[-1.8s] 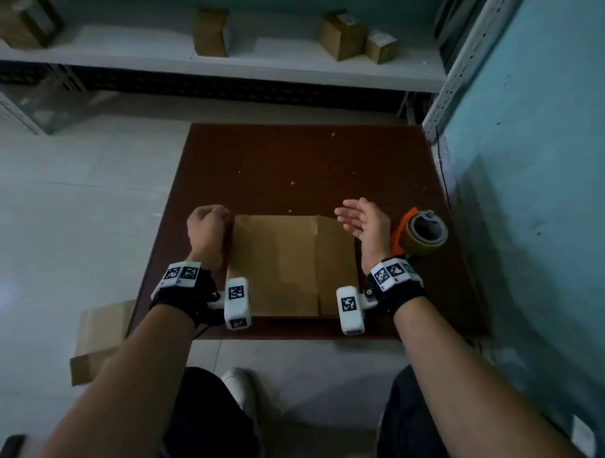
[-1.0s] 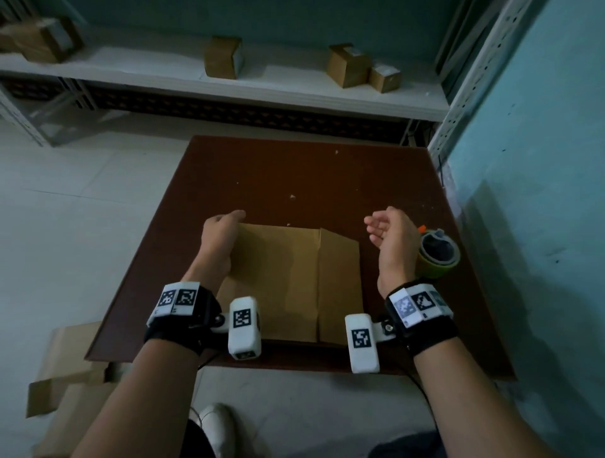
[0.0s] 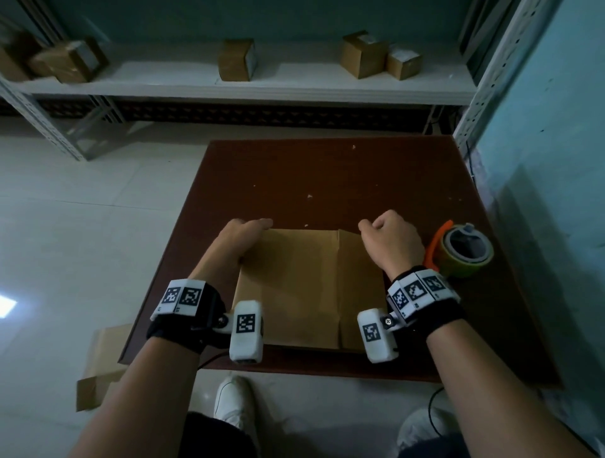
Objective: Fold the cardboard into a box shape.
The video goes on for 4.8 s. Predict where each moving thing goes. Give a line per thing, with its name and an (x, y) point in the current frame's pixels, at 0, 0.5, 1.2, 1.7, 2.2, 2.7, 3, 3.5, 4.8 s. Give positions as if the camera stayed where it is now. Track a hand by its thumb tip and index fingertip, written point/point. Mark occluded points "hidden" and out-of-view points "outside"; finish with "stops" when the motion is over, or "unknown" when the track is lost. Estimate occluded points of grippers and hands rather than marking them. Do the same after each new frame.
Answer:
brown cardboard box: (310, 288) (305, 268) (319, 224) (322, 222) (325, 224) (328, 224) (334, 224) (331, 225) (323, 230)
left hand: (271, 218)/(244, 225) (266, 205)/(256, 200) (243, 151)/(263, 164) (259, 185)/(285, 167) (271, 192)/(295, 173) (287, 196)/(309, 165) (293, 204)/(305, 172) (295, 204)/(302, 174) (290, 206)/(290, 180)
right hand: (365, 218)/(373, 229) (352, 210)/(363, 207) (386, 155)/(381, 151) (384, 154)/(378, 147) (386, 171)/(376, 155) (382, 163)/(376, 152) (385, 164)/(373, 151) (359, 199)/(361, 174) (373, 170)/(354, 171)

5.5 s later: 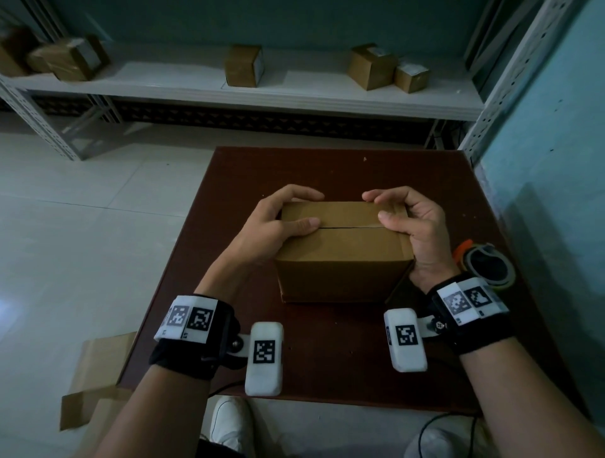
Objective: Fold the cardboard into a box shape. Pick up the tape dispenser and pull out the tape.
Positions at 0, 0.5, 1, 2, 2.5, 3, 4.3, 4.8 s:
orange tape dispenser with tape roll: (485, 265) (485, 265) (485, 265) (485, 265) (485, 265) (472, 272) (382, 145) (366, 161)
left hand: (317, 221)/(320, 198) (327, 223)/(323, 200) (322, 220)/(318, 222) (320, 223)/(316, 231) (323, 222)/(319, 229) (326, 223)/(318, 229) (352, 226)/(340, 215) (348, 226)/(341, 215)
right hand: (379, 217)/(378, 205) (375, 217)/(375, 203) (374, 217)/(374, 197) (449, 198)/(444, 198) (480, 235)/(497, 256) (447, 266)/(454, 257) (417, 137)/(410, 133) (392, 154)/(391, 149)

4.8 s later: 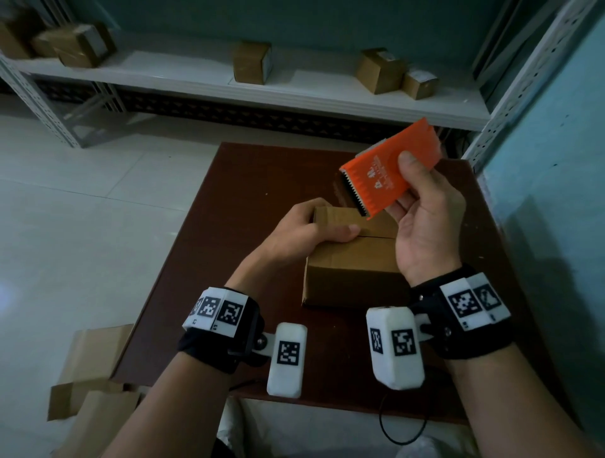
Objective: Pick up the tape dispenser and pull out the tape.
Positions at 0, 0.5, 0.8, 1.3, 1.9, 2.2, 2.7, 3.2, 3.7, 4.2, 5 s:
orange tape dispenser with tape roll: (390, 170) (389, 168) (372, 162) (363, 156) (362, 132) (367, 145) (375, 165) (364, 180) (364, 176) (357, 192) (339, 213)
left hand: (353, 230)/(346, 219) (349, 199)/(337, 201) (342, 192)/(335, 191) (326, 183)/(323, 191) (312, 167)/(323, 159) (309, 176)/(332, 174) (311, 204)/(329, 213) (300, 234)/(314, 232) (306, 229)/(316, 229) (297, 238)/(306, 242) (283, 252)/(286, 254)
right hand: (403, 161)/(402, 156) (393, 163)/(404, 159) (395, 159)/(403, 161) (406, 155)/(424, 152) (372, 197)/(402, 150) (387, 181)/(394, 156) (393, 183)/(404, 158) (385, 182)/(398, 156) (385, 178)/(397, 156) (374, 193)/(392, 162) (365, 213)/(385, 168)

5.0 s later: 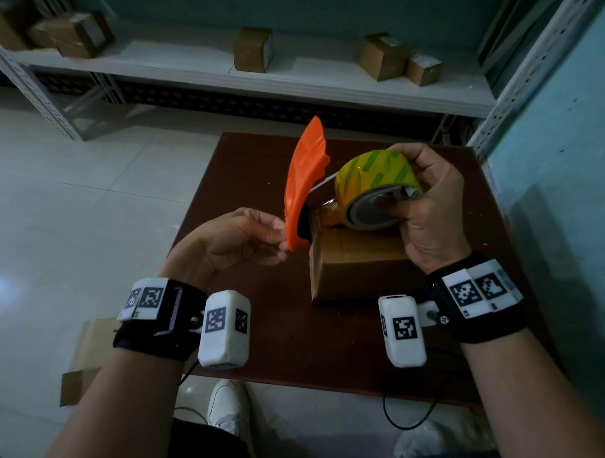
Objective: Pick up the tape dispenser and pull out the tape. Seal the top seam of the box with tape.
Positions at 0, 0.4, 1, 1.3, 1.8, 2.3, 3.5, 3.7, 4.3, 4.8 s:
brown cardboard box: (364, 257) (364, 257) (364, 257) (364, 257) (364, 257) (364, 257) (369, 249) (365, 250) (371, 251) (382, 249)
orange tape dispenser with tape roll: (347, 185) (354, 185) (362, 180) (363, 181) (362, 180) (367, 179) (364, 177) (364, 177) (371, 175) (384, 175)
left hand: (287, 239)/(291, 241) (282, 250)/(288, 251) (285, 260)/(291, 261) (304, 262)/(309, 268) (305, 250)/(305, 258) (314, 254)/(307, 276) (309, 212)/(328, 212) (300, 213)/(328, 216) (361, 243)/(326, 196) (361, 243)/(331, 202)
right hand: (369, 199)/(390, 152) (377, 193)/(399, 151) (388, 184)/(405, 149) (389, 185)/(404, 149) (390, 189)/(403, 150) (396, 187)/(409, 149) (395, 189)/(404, 149) (395, 191)/(404, 150) (394, 186)/(404, 150) (402, 188)/(419, 145)

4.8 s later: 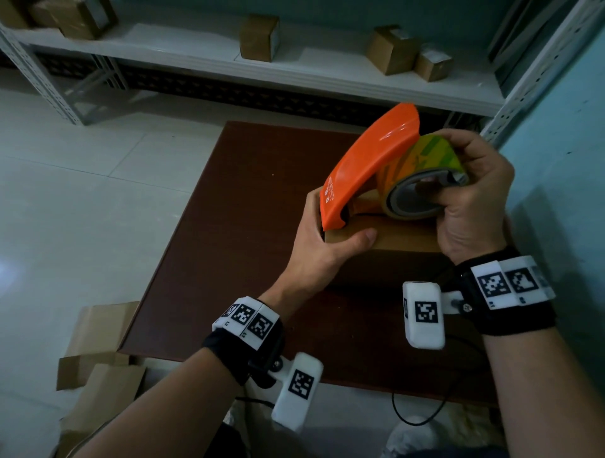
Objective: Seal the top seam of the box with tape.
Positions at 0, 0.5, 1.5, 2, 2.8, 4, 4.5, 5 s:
brown cardboard box: (388, 244) (392, 238) (392, 240) (392, 240) (393, 237) (383, 236) (370, 235) (355, 232)
orange tape dispenser with tape roll: (393, 168) (459, 165) (456, 173) (457, 174) (460, 175) (450, 175) (450, 175) (435, 172)
left hand: (366, 237)/(337, 195) (372, 232)/(342, 194) (373, 230)/(354, 182) (354, 207)/(356, 184) (351, 192)/(352, 190) (379, 258)/(361, 177) (360, 258)/(349, 174) (343, 258)/(334, 173)
right hand: (411, 182)/(431, 138) (483, 182)/(500, 137) (486, 167)/(483, 135) (489, 162)/(485, 136) (483, 182)/(474, 153) (476, 180)/(467, 153) (477, 183)/(468, 155) (451, 181)/(466, 153)

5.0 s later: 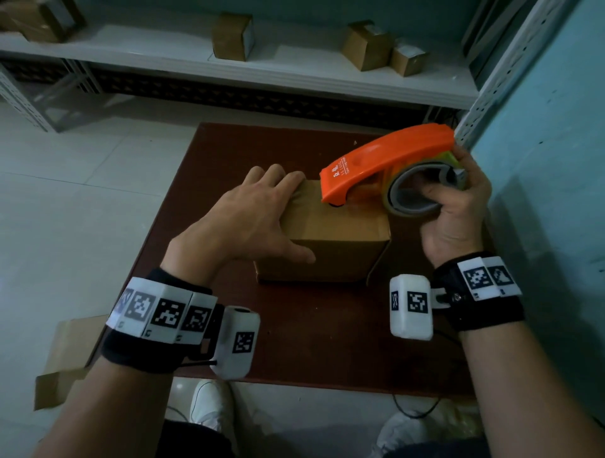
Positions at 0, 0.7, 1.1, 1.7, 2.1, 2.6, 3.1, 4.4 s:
brown cardboard box: (324, 232) (331, 232) (330, 232) (336, 232) (339, 233) (338, 231) (342, 231) (324, 239)
orange tape dispenser with tape roll: (401, 168) (407, 160) (402, 159) (402, 158) (405, 160) (422, 157) (480, 157) (444, 180)
left hand: (313, 259)/(302, 172) (319, 260)/(308, 174) (321, 259)/(309, 172) (371, 247)/(327, 153) (375, 253)/(322, 153) (375, 253)/(326, 163) (356, 261)/(331, 181) (315, 268)/(319, 188)
right hand: (416, 176)/(430, 148) (422, 173)/(428, 149) (418, 159)/(426, 148) (415, 155)/(423, 144) (418, 161)/(417, 149) (438, 172)/(444, 154) (496, 172)/(512, 143) (458, 189)/(458, 165)

